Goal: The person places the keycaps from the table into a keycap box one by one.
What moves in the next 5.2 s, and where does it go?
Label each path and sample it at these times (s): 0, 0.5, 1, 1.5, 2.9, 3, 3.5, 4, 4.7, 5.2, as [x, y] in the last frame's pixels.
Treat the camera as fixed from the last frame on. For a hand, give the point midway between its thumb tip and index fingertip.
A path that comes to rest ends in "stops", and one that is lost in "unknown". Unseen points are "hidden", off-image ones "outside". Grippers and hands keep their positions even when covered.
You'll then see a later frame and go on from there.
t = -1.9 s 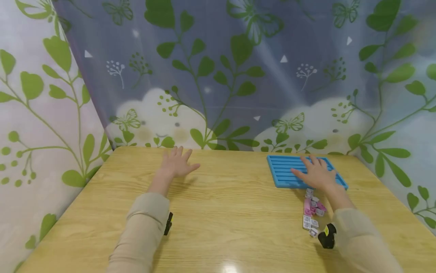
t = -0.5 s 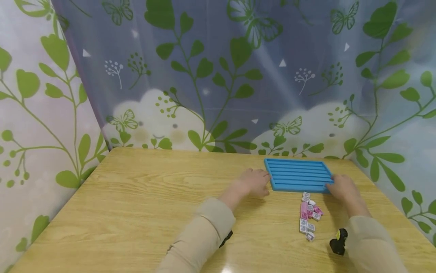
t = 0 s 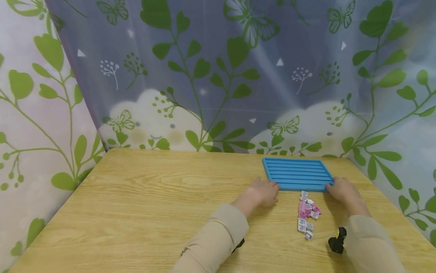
blue slotted keycap tray: [298, 174] [296, 174] [285, 174] [277, 174] [252, 175] [249, 175] [245, 176] [242, 179] [239, 182] [237, 184]
left hand: [276, 190] [273, 191] [267, 189] [253, 188] [222, 183] [222, 183] [218, 185] [213, 186] [208, 190] [206, 194]
right hand: [325, 180] [322, 179] [312, 178] [305, 178] [279, 178] [277, 178] [274, 178] [271, 182] [266, 186] [264, 189]

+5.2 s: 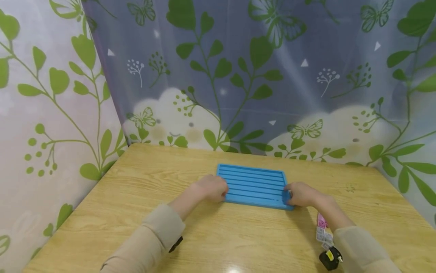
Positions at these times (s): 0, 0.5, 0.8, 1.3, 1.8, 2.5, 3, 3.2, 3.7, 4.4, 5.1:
left hand: [221, 194] [233, 193] [233, 196] [236, 197] stops
right hand: [281, 193] [281, 194] [281, 194] [281, 193] [285, 195] [286, 192] [297, 189] [306, 191] [313, 196] unknown

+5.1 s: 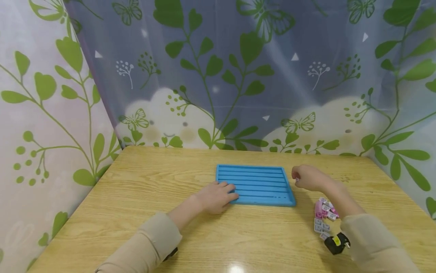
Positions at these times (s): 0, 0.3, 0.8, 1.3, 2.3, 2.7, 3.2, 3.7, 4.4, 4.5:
white keycap: [298, 179] [295, 179] [292, 176] [280, 170] [260, 171] [257, 170] [253, 170] [252, 172] [247, 173] [246, 172]
right hand: [291, 180] [288, 178] [285, 175] [275, 168] [256, 170] [253, 169] [250, 169] [247, 170] [244, 172] [243, 171]

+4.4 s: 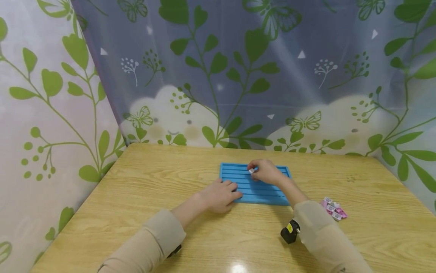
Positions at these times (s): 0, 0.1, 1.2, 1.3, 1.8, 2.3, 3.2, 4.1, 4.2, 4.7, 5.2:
white keycap: [251, 171] [250, 171] [244, 169] [244, 168] [241, 167] [236, 166] [231, 165] [228, 166] stops
right hand: [248, 170] [247, 170] [242, 168] [241, 167] [238, 165] [233, 164] [229, 163] [227, 163] [226, 163] [224, 163] [223, 162]

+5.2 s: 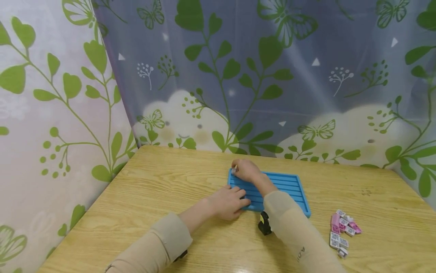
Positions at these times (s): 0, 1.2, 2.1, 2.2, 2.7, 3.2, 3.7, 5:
right hand: [232, 168] [266, 163] [305, 178] [309, 181] [331, 198] [341, 213] [333, 209] [333, 205]

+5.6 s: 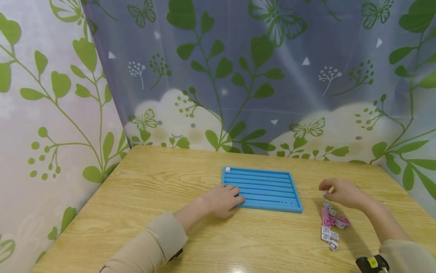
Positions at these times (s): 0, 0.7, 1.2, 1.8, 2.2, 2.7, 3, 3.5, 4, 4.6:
white keycap: [326, 193] [297, 171] [285, 168] [278, 165] [273, 164] [269, 165] [267, 165] [258, 168] [252, 169] [246, 168]
right hand: [315, 191] [290, 168] [280, 167] [275, 160] [271, 160] [266, 162] [262, 165] [253, 167] [248, 168] [243, 166]

